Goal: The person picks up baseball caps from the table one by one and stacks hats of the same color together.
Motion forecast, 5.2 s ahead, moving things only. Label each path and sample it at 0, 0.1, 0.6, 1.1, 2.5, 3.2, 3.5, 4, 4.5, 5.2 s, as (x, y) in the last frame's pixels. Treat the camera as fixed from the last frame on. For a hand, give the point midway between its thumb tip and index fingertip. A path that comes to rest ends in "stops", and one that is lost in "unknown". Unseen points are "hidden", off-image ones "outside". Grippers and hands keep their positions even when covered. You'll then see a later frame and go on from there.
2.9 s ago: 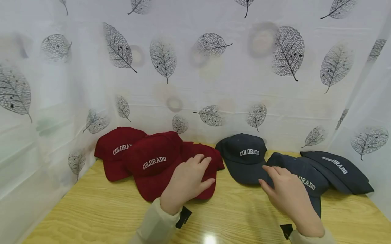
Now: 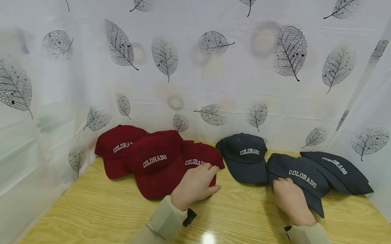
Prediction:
navy Colorado baseball cap: (299, 180) (299, 180) (299, 174) (293, 167) (258, 147) (241, 153) (240, 154) (241, 154) (239, 155) (228, 159)
left hand: (219, 180) (219, 179) (219, 179) (220, 178) (204, 145) (203, 142) (210, 147) (214, 149) (217, 149) (225, 157)
right hand: (277, 193) (277, 190) (278, 179) (286, 176) (274, 179) (257, 190) (253, 191) (253, 191) (250, 192) (239, 195)

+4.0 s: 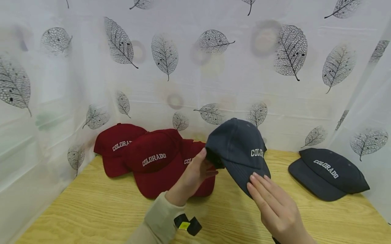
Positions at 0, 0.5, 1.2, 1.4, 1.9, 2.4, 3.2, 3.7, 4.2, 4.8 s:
navy Colorado baseball cap: (241, 153) (239, 155) (228, 158) (227, 158) (224, 160) (225, 157) (242, 171) (252, 182) (254, 189) (257, 201)
left hand: (213, 148) (217, 148) (224, 157) (223, 157) (216, 154) (211, 151) (222, 157) (231, 162) (232, 164) (234, 181)
right hand: (252, 190) (249, 191) (239, 194) (237, 194) (235, 194) (259, 174) (273, 160) unknown

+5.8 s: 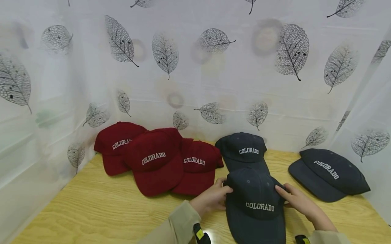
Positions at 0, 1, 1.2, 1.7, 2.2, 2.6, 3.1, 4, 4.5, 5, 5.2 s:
left hand: (232, 185) (232, 176) (235, 174) (239, 171) (239, 168) (240, 166) (244, 174) (239, 173) (234, 178) stops
right hand: (277, 189) (277, 176) (276, 176) (272, 176) (278, 177) (269, 181) (276, 182) (279, 185) (277, 188) (276, 184) (276, 182)

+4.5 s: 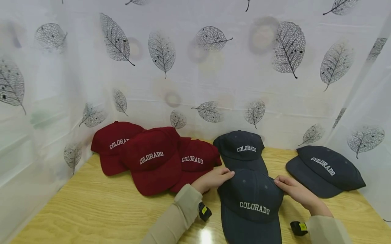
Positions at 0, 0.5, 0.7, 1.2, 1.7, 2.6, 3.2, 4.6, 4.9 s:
navy Colorado baseball cap: (324, 171) (324, 171) (324, 171) (324, 171) (324, 171) (325, 170) (321, 166) (293, 143) (278, 141)
left hand: (232, 177) (230, 175) (230, 176) (231, 175) (231, 175) (232, 175) (232, 176) (228, 169) (224, 155)
right hand: (275, 185) (274, 182) (274, 179) (285, 177) (297, 180) (307, 187) (318, 179) (324, 162) (314, 162)

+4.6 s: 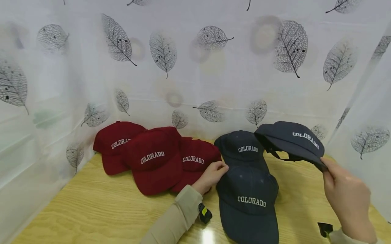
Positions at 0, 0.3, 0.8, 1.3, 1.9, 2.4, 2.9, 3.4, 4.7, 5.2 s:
navy Colorado baseball cap: (293, 144) (277, 142) (257, 146) (251, 150) (256, 156) (259, 182) (260, 194) (257, 205) stops
left hand: (229, 168) (224, 155) (220, 144) (226, 150) (225, 157) (225, 176) (228, 183) (223, 190) (222, 182) (220, 181)
right hand: (325, 163) (314, 163) (292, 168) (284, 171) (294, 174) (291, 165) (282, 169) (273, 175) stops

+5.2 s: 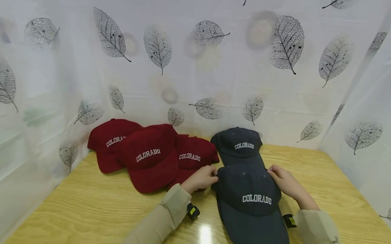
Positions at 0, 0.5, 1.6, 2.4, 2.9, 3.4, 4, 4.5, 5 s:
left hand: (217, 179) (222, 169) (253, 211) (245, 200) (227, 194) (227, 192) (219, 177) (223, 170) (222, 172)
right hand: (267, 173) (267, 175) (268, 177) (274, 179) (278, 192) (269, 191) (278, 185) (272, 175) (263, 171)

